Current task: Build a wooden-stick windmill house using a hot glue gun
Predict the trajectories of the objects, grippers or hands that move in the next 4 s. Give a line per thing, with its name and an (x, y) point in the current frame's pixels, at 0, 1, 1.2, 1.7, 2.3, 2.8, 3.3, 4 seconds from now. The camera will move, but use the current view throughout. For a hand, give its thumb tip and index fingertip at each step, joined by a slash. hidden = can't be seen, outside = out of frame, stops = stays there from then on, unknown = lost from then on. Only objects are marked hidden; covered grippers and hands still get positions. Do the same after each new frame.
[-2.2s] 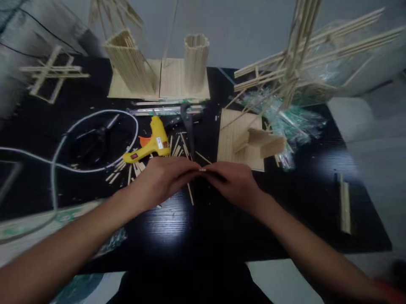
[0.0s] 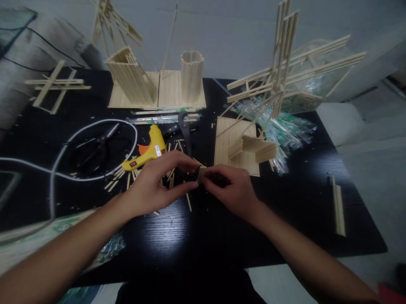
yellow hot glue gun: (156, 146) (156, 146) (156, 146) (156, 146) (158, 147) (156, 148) (139, 132) (157, 161)
small panel of glued wooden sticks: (201, 174) (206, 167) (206, 168) (205, 169) (204, 168) (202, 169) (205, 167) (207, 167)
left hand: (196, 183)/(199, 168) (179, 161)/(184, 173) (187, 166)/(193, 164) (175, 161)/(178, 169) (151, 153)/(158, 145) (151, 159)/(148, 144) (148, 142)/(150, 142) (157, 169)/(157, 186)
right hand: (202, 179)/(201, 177) (205, 170)/(209, 169) (204, 170)/(208, 170) (202, 173)/(207, 171) (203, 171)/(207, 157) (203, 173)/(207, 158) (205, 171)/(212, 156) (209, 170)/(210, 153)

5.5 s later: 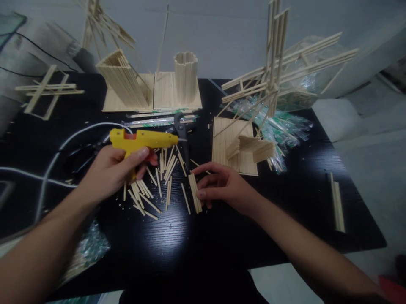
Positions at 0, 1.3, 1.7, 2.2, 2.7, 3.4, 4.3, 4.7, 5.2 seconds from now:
yellow hot glue gun: (140, 142) (160, 146) stops
small panel of glued wooden sticks: (195, 193) (202, 174) (200, 175) (200, 175) (200, 173) (194, 180) (193, 181) (197, 177) (200, 176)
short wooden stick: hidden hidden hidden hidden (180, 181) (188, 180) (189, 181) hidden hidden
short wooden stick: (186, 198) (186, 198) (186, 198) (198, 193) stops
short wooden stick: hidden hidden hidden (187, 197) (179, 206) stops
left hand: (150, 150)/(152, 164) (173, 198)/(172, 178) (173, 193)/(181, 181) (177, 185)/(178, 186) (171, 183)/(181, 182) (191, 181)/(189, 179) (193, 181)/(191, 180) (192, 177)/(195, 174) (194, 178)/(197, 173)
right hand: (198, 197)/(193, 175) (203, 176)/(204, 160) (201, 178)/(203, 161) (201, 179)/(203, 161) (200, 177)/(205, 160) (193, 186)/(198, 166) (194, 186)/(196, 168) (201, 180)/(201, 170) (203, 177)/(203, 175)

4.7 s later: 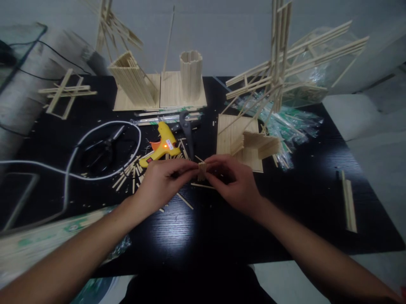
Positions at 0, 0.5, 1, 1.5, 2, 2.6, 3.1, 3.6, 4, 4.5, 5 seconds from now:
right hand: (205, 175)/(206, 165) (207, 172)/(207, 170) (215, 171)/(207, 164) (217, 161)/(211, 158) (215, 164)/(215, 160) (229, 159)/(216, 166) (207, 171)/(203, 168) stops

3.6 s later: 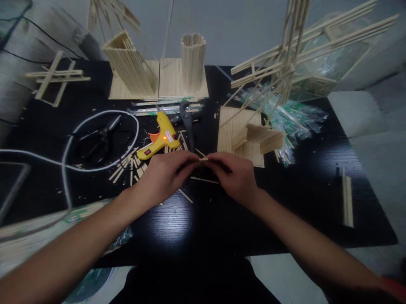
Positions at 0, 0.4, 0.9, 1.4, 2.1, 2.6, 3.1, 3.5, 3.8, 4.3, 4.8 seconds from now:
left hand: (196, 163)/(199, 162) (196, 163)/(199, 162) (195, 165)/(199, 163) (195, 167)/(193, 163) (177, 147)/(176, 158) (185, 155)/(176, 171) (199, 163)/(200, 161) (198, 164)/(201, 161) (198, 165)/(201, 162) (199, 166)/(201, 163) (194, 156)/(195, 147)

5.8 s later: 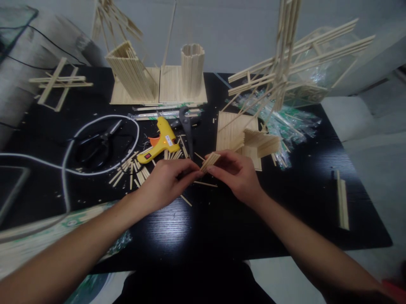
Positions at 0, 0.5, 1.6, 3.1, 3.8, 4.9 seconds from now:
small panel of glued wooden sticks: (209, 163) (211, 164) (210, 165) (212, 160) (217, 157) (210, 162)
left hand: (201, 172)/(200, 177) (203, 176)/(201, 178) (204, 177)/(199, 184) (200, 172)/(196, 168) (175, 144)/(171, 173) (198, 166)/(193, 168)
right hand: (206, 169)/(208, 163) (204, 167)/(208, 167) (204, 167)/(206, 167) (211, 161)/(220, 165) (217, 156)/(232, 162) (209, 165)/(217, 167)

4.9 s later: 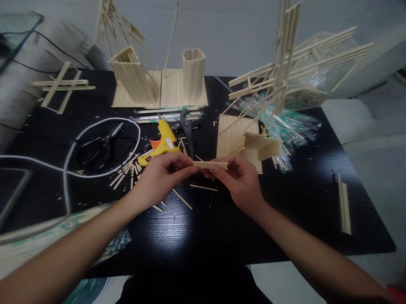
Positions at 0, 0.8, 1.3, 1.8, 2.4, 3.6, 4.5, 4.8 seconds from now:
small panel of glued wooden sticks: (211, 165) (202, 173) (211, 165) (205, 171) (206, 171) (208, 171) (203, 167) (200, 169)
left hand: (198, 169)/(193, 171) (192, 170)/(192, 170) (166, 145)/(164, 155) (199, 173)/(196, 171) (198, 171)/(195, 177) (200, 179)/(197, 182) (201, 174)/(198, 169) (198, 176)/(197, 175)
right hand: (209, 168)/(218, 170) (206, 179)/(204, 181) (209, 171)/(216, 174) (203, 179)/(213, 177) (205, 175)/(211, 173) (207, 171)/(212, 169) (208, 168)/(210, 163) (202, 174)/(206, 172)

